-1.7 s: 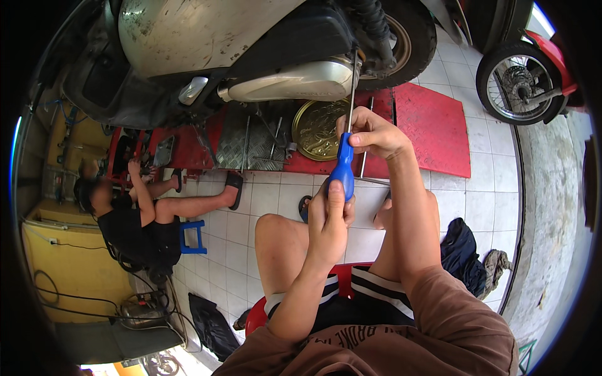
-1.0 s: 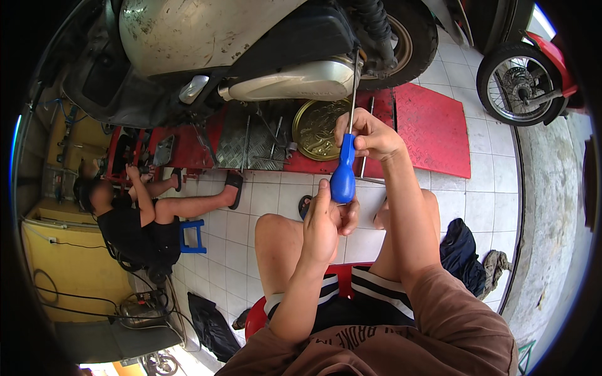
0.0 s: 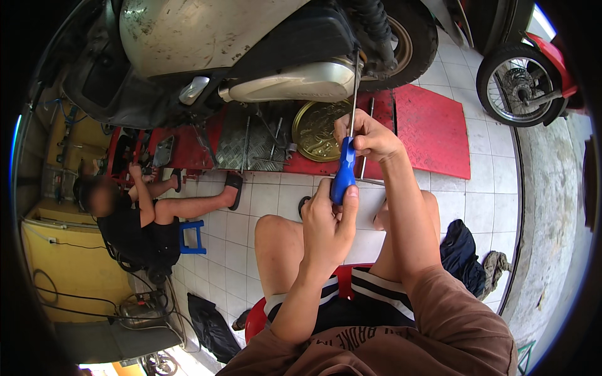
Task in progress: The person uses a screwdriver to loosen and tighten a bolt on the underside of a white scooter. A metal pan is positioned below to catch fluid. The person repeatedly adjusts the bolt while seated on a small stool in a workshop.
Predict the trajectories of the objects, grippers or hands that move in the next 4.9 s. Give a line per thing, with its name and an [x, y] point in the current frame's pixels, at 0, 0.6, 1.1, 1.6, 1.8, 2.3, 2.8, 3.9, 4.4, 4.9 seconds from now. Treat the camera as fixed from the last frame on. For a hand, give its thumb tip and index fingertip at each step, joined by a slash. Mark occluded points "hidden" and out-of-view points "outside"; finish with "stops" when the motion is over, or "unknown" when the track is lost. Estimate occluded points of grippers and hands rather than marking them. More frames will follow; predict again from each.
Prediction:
left hand: [349, 185]/[348, 202] [328, 182]/[346, 203] [347, 184]/[345, 201] [348, 183]/[342, 199] [350, 183]/[342, 197] [354, 182]/[343, 193] [356, 175]/[341, 192] [358, 194]/[341, 194] [361, 204]/[343, 203] [361, 205]/[343, 203]
right hand: [363, 145]/[343, 147] [360, 149]/[340, 149] [354, 147]/[340, 147] [358, 146]/[345, 147] [356, 147]/[342, 148] [356, 151]/[341, 150] [354, 155]/[336, 146] [357, 148]/[347, 152] [353, 159]/[345, 160] [355, 159]/[346, 161]

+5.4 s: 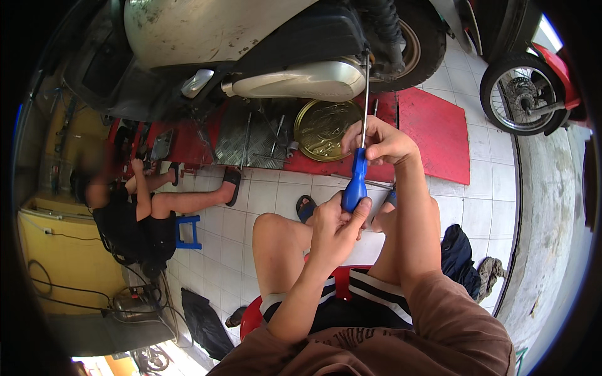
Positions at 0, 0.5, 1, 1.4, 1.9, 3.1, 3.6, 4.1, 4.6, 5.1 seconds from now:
blue-handled screwdriver: [361, 150] [379, 145] [370, 134] [371, 134] [370, 138] [364, 135] [368, 142] [353, 150] [366, 155] [375, 157]
left hand: [372, 201]/[365, 207] [370, 193]/[350, 184] [370, 189]/[347, 177] [370, 190]/[347, 169] [375, 198]/[349, 165] [358, 186]/[339, 171] [366, 196]/[342, 170] [353, 191]/[342, 175] [357, 187]/[361, 176] [377, 196]/[377, 186]
right hand: [371, 160]/[349, 153] [394, 135]/[384, 125] [388, 128]/[377, 118] [388, 121]/[376, 112] [382, 136]/[375, 128] [385, 134]/[373, 120] [380, 137]/[374, 129] [364, 154]/[347, 146] [374, 91]/[354, 94] [378, 71]/[372, 54]

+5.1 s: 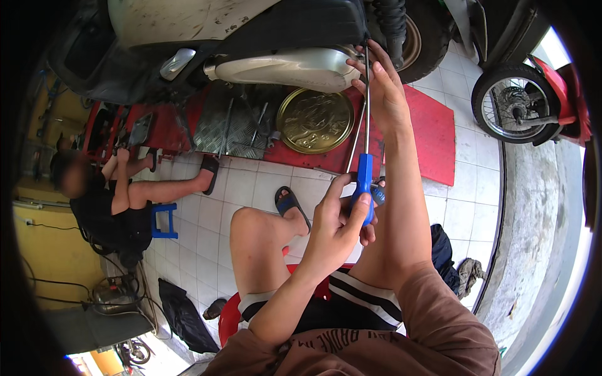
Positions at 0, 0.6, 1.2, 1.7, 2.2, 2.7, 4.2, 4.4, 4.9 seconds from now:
blue-handled screwdriver: [366, 153] [299, 202] [325, 155] [326, 140] [324, 131] [326, 134] [274, 127] [266, 132] [276, 129]
left hand: [368, 196]/[367, 185] [293, 243]/[296, 242] [327, 207]/[326, 180] [344, 186]/[329, 171] [342, 186]/[325, 157] [337, 180]/[321, 156] [263, 173]/[285, 197] [257, 165]/[278, 193] [283, 181]/[295, 192]
right hand: [376, 61]/[369, 43] [329, 102]/[331, 106] [319, 90]/[312, 100] [310, 75]/[303, 78] [309, 66]/[301, 67] [315, 64]/[307, 65] [298, 124]/[291, 129] [280, 137]/[282, 131] [289, 132]/[281, 133]

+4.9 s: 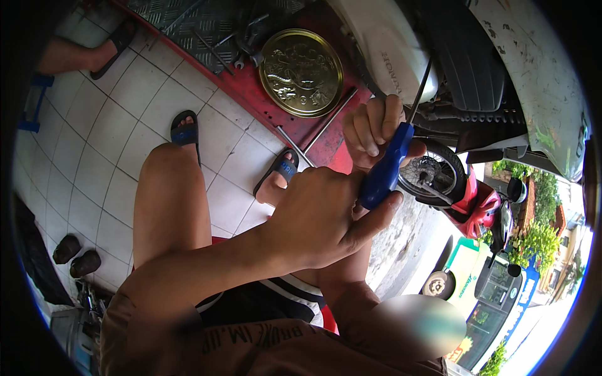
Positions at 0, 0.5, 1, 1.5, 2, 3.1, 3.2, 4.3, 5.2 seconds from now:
blue-handled screwdriver: [406, 130] [402, 129] [398, 123] [394, 126] [396, 124] [391, 127] [394, 128] [405, 132] [393, 128]
left hand: [393, 202]/[355, 200] [380, 199]/[347, 187] [385, 189]/[355, 174] [376, 172]/[370, 144] [376, 183]/[377, 129] [372, 185]/[386, 149] [372, 189]/[389, 152] [356, 205]/[393, 190] [347, 202]/[397, 178]
right hand: [426, 156]/[394, 129] [422, 153]/[388, 126] [418, 155]/[385, 122] [416, 140]/[383, 123] [417, 152]/[372, 121] [407, 149]/[373, 119] [409, 151]/[374, 120] [426, 153]/[392, 116] [419, 151]/[375, 119]

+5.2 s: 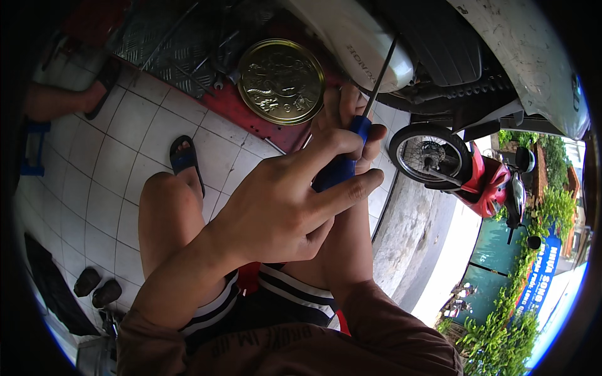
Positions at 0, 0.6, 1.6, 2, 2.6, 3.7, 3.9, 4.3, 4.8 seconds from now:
blue-handled screwdriver: [362, 121] [361, 123] [369, 131] [370, 129] [356, 126] [353, 126] [353, 123] [351, 124] [347, 126]
left hand: [326, 204]/[372, 173] [364, 208]/[344, 143] [352, 222]/[363, 163] [350, 215]/[367, 158] [357, 207]/[355, 141] [342, 187]/[348, 133] [340, 184]/[345, 129] [334, 182]/[343, 128] [332, 180]/[344, 128]
right hand: [395, 139]/[347, 115] [385, 145]/[338, 126] [391, 163]/[352, 147] [375, 153]/[347, 133] [374, 155]/[337, 128] [371, 143]/[338, 127] [364, 143]/[336, 117] [377, 118]/[351, 101] [382, 87]/[369, 63]

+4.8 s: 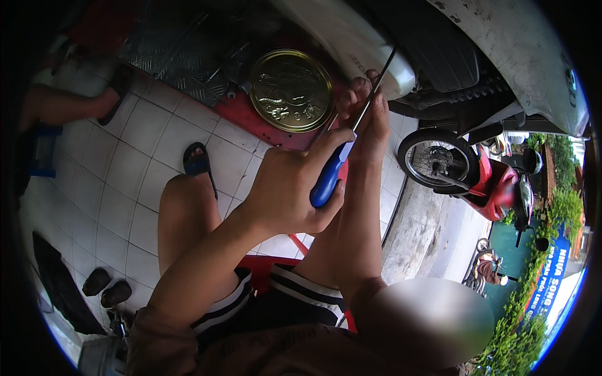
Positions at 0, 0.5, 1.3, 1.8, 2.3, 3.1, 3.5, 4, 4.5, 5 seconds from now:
blue-handled screwdriver: [353, 133] [355, 126] [343, 138] [365, 143] [370, 144] [370, 142] [370, 141] [339, 191] [334, 185] [305, 118]
left hand: [340, 183]/[350, 135] [334, 170]/[325, 142] [332, 183]/[325, 176] [360, 193]/[354, 149] [357, 190]/[364, 166] [352, 188]/[358, 162] [354, 192]/[359, 171] [347, 229]/[333, 218] [354, 227]/[331, 215] [327, 161]/[315, 155]
right hand: [385, 96]/[373, 74] [407, 63]/[405, 46] [377, 43]/[382, 54] [364, 16]/[362, 22] [395, 53]/[395, 61] [396, 53]/[394, 59] [397, 52]/[394, 58] [347, 94]/[347, 97] [328, 93]/[327, 91] [308, 103]/[297, 115]

